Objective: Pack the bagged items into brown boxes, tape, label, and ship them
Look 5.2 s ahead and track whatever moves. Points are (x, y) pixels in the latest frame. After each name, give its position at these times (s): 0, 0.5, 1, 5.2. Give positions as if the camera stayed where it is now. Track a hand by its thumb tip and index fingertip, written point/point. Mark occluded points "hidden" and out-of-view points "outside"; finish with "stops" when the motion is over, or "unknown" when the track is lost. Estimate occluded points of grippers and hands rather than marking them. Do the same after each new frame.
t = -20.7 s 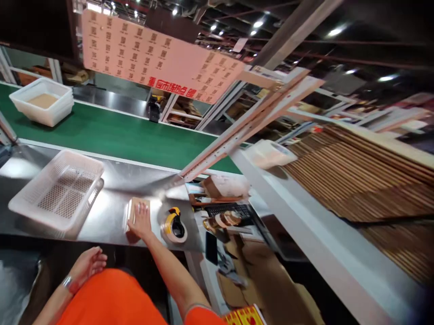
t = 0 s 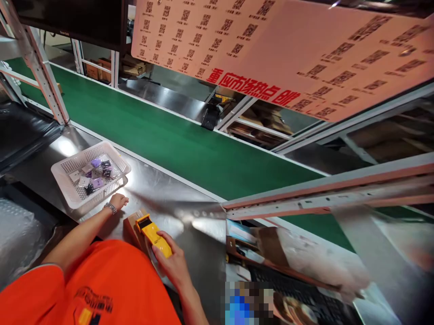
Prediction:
yellow tape dispenser: (153, 237) (154, 236) (152, 236) (176, 245)
small brown cardboard box: (136, 231) (137, 231) (140, 239) (160, 219)
bagged items with purple cards: (97, 164) (97, 164) (97, 164) (114, 192)
left hand: (128, 199)/(127, 205) (125, 211)/(124, 210) (141, 212)/(131, 224) (114, 223)/(119, 192)
right hand: (153, 246)/(155, 234) (155, 244)/(156, 233) (152, 244)/(153, 232) (165, 225)/(162, 223)

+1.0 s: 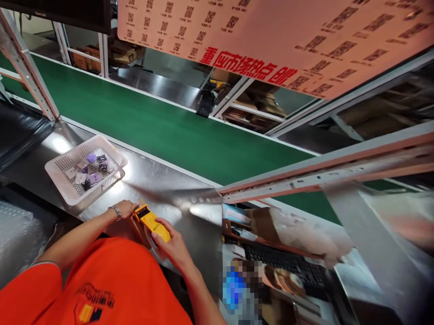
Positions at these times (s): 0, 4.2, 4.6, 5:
yellow tape dispenser: (152, 226) (176, 232) stops
small brown cardboard box: (140, 229) (158, 209) stops
bagged dark items: hidden (160, 204) (157, 215) (160, 212)
bagged items with purple cards: (92, 160) (112, 186) (116, 191) (114, 193)
left hand: (140, 204)/(131, 216) (114, 216)/(117, 186) (112, 205)/(117, 194) (109, 197)/(113, 192)
right hand: (152, 233)/(152, 222) (164, 214)/(161, 213) (158, 215)/(156, 212) (163, 217)/(162, 202)

